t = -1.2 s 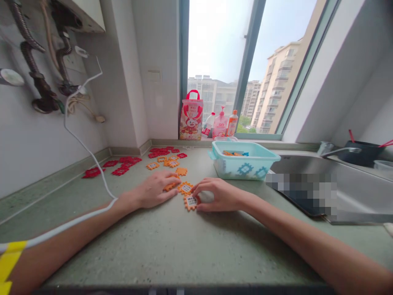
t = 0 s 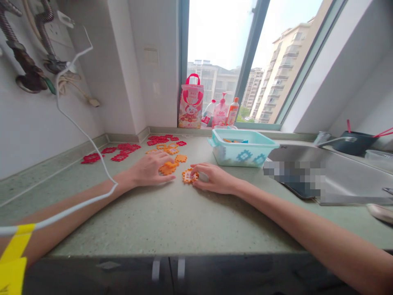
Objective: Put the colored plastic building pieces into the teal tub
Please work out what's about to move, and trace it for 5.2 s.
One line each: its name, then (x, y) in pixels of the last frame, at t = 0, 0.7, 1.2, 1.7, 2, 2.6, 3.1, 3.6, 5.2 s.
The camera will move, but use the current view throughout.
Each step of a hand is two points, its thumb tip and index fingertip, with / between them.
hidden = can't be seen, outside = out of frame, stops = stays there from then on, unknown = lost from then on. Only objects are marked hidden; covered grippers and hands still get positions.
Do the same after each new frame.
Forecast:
small stack of orange building pieces: (190, 176) (198, 180) (197, 180) (236, 124) hidden hidden hidden hidden hidden
small stack of orange building pieces: (168, 168) (172, 172) (165, 169) (174, 173) (178, 175) (186, 178) (187, 179) (190, 177) hidden
left hand: (175, 176)/(174, 166) (175, 179)/(176, 176) (162, 175)/(167, 170) (170, 182)/(180, 172) (173, 185)/(184, 176) (170, 182)/(177, 177) (170, 185)/(175, 174) (183, 182)/(184, 170) (176, 154)/(170, 142)
right hand: (193, 184)/(190, 179) (199, 188)/(193, 180) (200, 188)/(193, 181) (236, 132)/(235, 123) (211, 157)/(205, 148) (195, 181)/(193, 178) (197, 183)/(195, 179) (194, 189)/(192, 170) (199, 172)/(191, 167)

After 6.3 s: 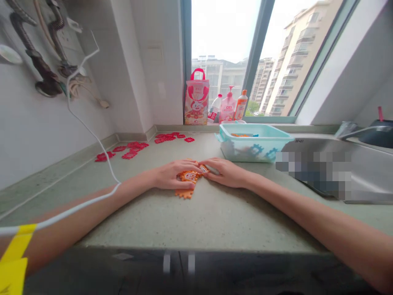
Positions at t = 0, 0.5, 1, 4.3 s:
bunch of orange building pieces: (187, 182) (175, 176) (180, 178) (179, 162)
orange building piece with white center: (203, 170) (204, 171) (205, 166) (204, 178)
left hand: (194, 187)/(205, 174) (187, 176)/(188, 177) (192, 173)/(196, 167) unknown
right hand: (204, 174)/(196, 167) (206, 175)/(206, 173) (203, 172)/(200, 167) (199, 186)/(190, 179)

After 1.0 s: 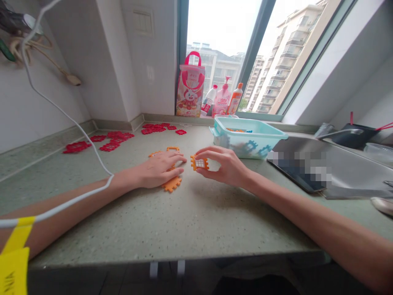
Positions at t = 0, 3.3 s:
bunch of orange building pieces: (171, 175) (170, 157)
orange building piece with white center: (200, 163) (198, 176)
right hand: (197, 169)/(194, 163) (192, 185)/(183, 178)

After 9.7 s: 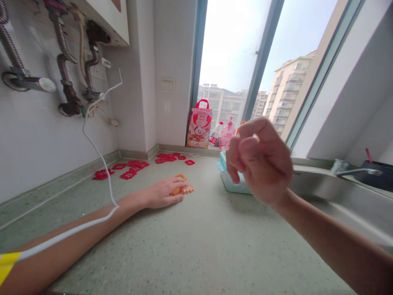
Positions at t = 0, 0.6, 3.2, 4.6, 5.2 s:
bunch of orange building pieces: (182, 188) (180, 189) hidden (185, 196) (179, 195)
right hand: (235, 145)/(230, 150) (192, 188)/(192, 188) (192, 200)/(183, 197) (195, 182)/(194, 175) (193, 192)/(191, 187)

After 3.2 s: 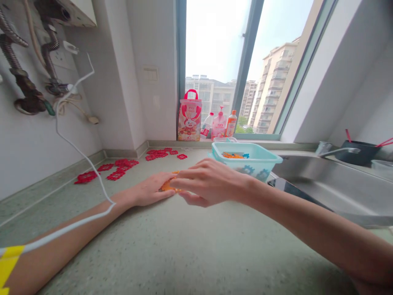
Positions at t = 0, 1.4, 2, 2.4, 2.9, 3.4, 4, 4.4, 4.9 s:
bunch of orange building pieces: hidden (176, 192) (170, 191) (174, 188) (180, 187) (176, 187) (177, 185) (176, 184) (175, 183)
right hand: (182, 195)/(172, 193) (187, 177)/(185, 169) (185, 186)/(183, 182) (187, 180)/(186, 175) (187, 178)/(185, 173) (186, 188)/(181, 185) stops

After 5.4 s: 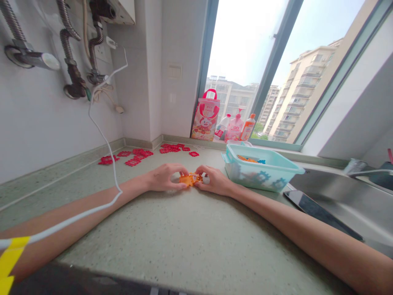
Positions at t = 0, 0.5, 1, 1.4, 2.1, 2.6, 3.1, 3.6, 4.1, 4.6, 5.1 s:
left hand: (185, 186)/(188, 179) (188, 189)/(191, 184) (188, 189)/(195, 182) (188, 188)/(195, 182) (189, 188)/(196, 181) (189, 188)/(194, 176) stops

